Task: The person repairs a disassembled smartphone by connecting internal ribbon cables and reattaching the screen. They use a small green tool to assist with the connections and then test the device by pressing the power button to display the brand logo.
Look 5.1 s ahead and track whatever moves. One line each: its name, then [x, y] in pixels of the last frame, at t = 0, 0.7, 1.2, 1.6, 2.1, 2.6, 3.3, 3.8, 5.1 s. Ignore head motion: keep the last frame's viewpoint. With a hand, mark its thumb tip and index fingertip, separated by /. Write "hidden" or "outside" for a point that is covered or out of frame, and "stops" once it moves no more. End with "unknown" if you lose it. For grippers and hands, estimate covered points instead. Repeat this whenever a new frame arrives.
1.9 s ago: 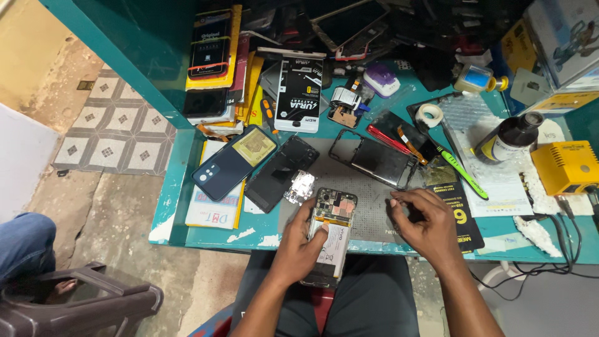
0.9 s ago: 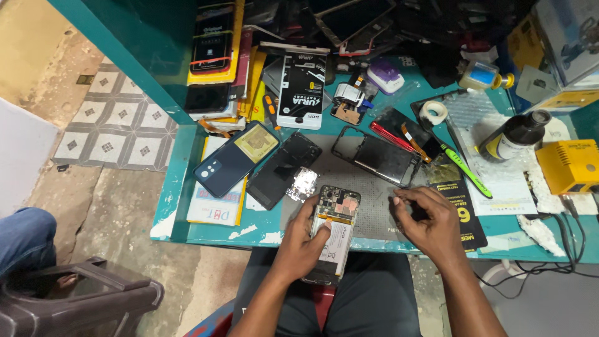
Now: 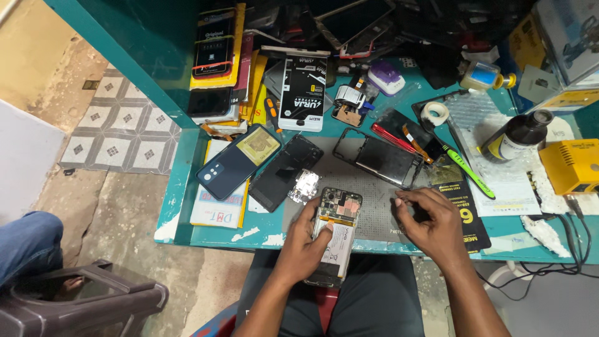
right hand: [397, 203]/[399, 193] [396, 203]/[399, 193] [397, 204]/[400, 194] [397, 203]/[399, 194] [397, 204]/[400, 194] [398, 204]/[400, 194] [399, 204]/[402, 194] [403, 203]/[405, 195] [403, 209]/[405, 204]

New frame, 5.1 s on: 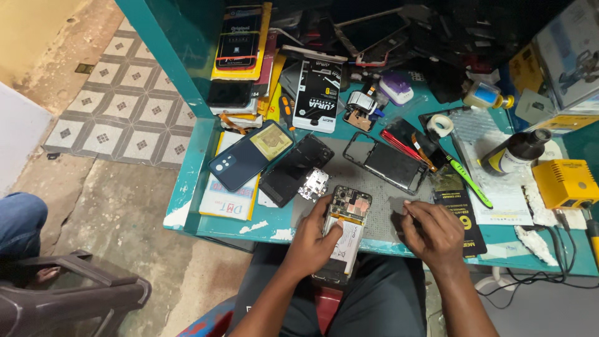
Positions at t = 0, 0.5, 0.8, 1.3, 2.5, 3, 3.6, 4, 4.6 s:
opened smartphone with exposed battery and circuit board: [343, 235] [343, 236] [342, 235] [339, 236] [343, 236] [343, 237] [343, 238] [341, 239] [337, 224]
left hand: [338, 224]/[338, 197] [339, 225]/[339, 197] [338, 224]/[338, 196] [337, 223]/[337, 197] [340, 227]/[341, 199] [339, 229]/[340, 200] [339, 230]/[341, 201] [338, 228]/[336, 202] [329, 206]/[332, 185]

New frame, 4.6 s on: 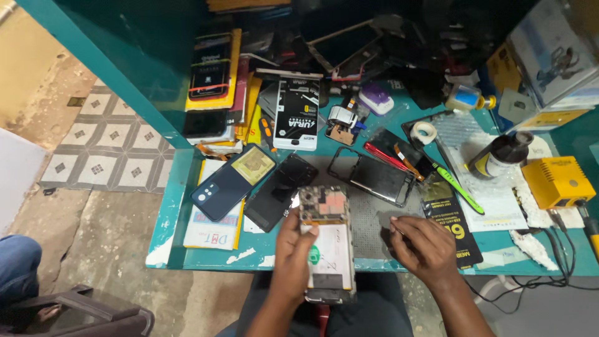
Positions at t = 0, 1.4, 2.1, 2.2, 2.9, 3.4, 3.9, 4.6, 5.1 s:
opened smartphone with exposed battery and circuit board: [327, 244] [349, 257] [366, 286] [366, 293] [359, 303] [356, 301] stops
left hand: [316, 227]/[318, 204] [345, 248]/[345, 222] [355, 280]/[350, 238] [356, 288]/[349, 243] [353, 300]/[344, 241] [350, 296]/[340, 232] stops
right hand: [395, 228]/[395, 220] [372, 241]/[375, 232] [407, 283]/[414, 276] [394, 297]/[406, 289] [372, 297]/[384, 290] [365, 288]/[378, 285] [363, 287]/[377, 284] [362, 286]/[374, 286] [360, 286]/[372, 284]

